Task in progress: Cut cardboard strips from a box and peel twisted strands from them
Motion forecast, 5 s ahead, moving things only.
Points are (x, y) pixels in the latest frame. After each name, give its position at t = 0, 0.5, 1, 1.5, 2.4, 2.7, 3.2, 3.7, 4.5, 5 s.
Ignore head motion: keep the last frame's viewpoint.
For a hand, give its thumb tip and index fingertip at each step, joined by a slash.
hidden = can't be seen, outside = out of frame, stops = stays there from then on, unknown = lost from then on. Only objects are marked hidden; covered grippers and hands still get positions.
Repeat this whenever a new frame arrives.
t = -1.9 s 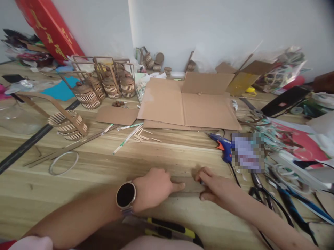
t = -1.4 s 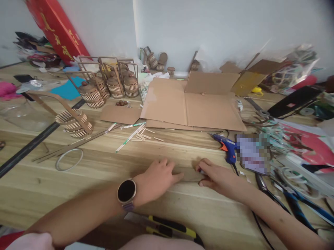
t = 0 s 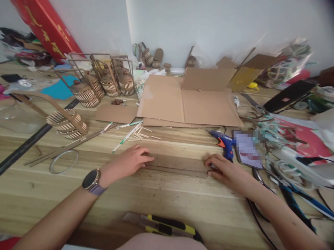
left hand: (143, 162)/(154, 160) (144, 162)/(154, 160) (138, 159)/(153, 160) (133, 160)/(151, 160) (130, 160)/(152, 160) (130, 161)/(151, 160) (132, 161)/(151, 160) (145, 159)/(151, 164) (162, 166)/(171, 161) (162, 166)/(171, 161)
right hand: (210, 171)/(207, 169) (207, 173)/(206, 171) (207, 173)/(206, 170) (206, 168)/(205, 165) (206, 167)/(204, 164) (206, 167)/(204, 164) (206, 167)/(204, 164) (206, 167)/(204, 163) (198, 164)/(187, 158) (199, 164)/(188, 159)

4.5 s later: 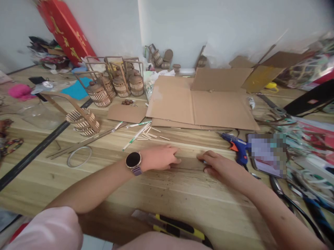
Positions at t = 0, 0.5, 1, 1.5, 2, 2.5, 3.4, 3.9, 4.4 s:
black and clear pen: hidden hidden hidden (249, 149) (221, 164) (221, 166) (212, 182) (213, 180) (248, 182)
right hand: (208, 168)/(196, 161) (208, 168)/(197, 162) (207, 168)/(196, 160) (230, 149)/(226, 146) (216, 146)/(213, 148) (204, 158)/(202, 167) (186, 172)/(187, 175) (188, 172)/(188, 174) (225, 174)/(226, 177)

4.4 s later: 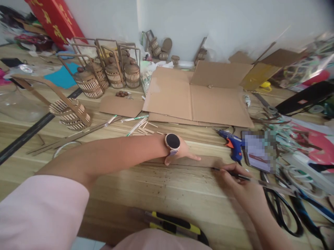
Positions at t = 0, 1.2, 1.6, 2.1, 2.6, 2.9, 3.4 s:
black and clear pen: (243, 178) (270, 192) (229, 187) (223, 188) (197, 178) stops
right hand: (222, 170)/(221, 173) (231, 170)/(229, 168) (211, 167)/(204, 161) (193, 166)/(185, 159) (186, 166)/(183, 164) stops

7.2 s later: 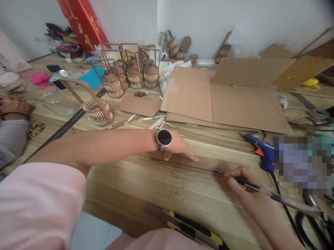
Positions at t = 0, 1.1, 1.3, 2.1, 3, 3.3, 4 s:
black and clear pen: (264, 192) (299, 198) (264, 197) hidden (210, 133) stops
long cardboard strip: (198, 163) (198, 163) (198, 163) hidden (200, 149) stops
shorter cardboard strip: (193, 169) (193, 169) (193, 169) (200, 164) stops
yellow and black utility knife: (190, 228) (190, 228) (190, 228) (190, 228) (181, 224) (211, 203) (222, 199)
right hand: (222, 176)/(224, 179) (263, 181)/(264, 184) (245, 178)/(238, 173) unknown

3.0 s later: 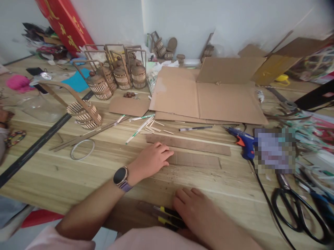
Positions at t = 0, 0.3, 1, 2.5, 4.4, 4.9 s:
yellow and black utility knife: (173, 218) (199, 194) (208, 189) (210, 197) (213, 190) (209, 185)
right hand: (178, 233)/(177, 210) (196, 201)/(197, 194) (198, 174)/(195, 174) (200, 188)/(192, 170) unknown

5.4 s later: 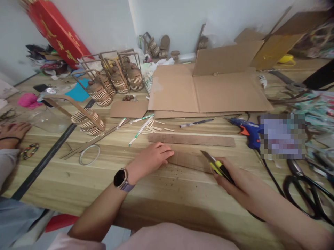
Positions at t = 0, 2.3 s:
left hand: (166, 161)/(172, 155) (183, 147)/(182, 132)

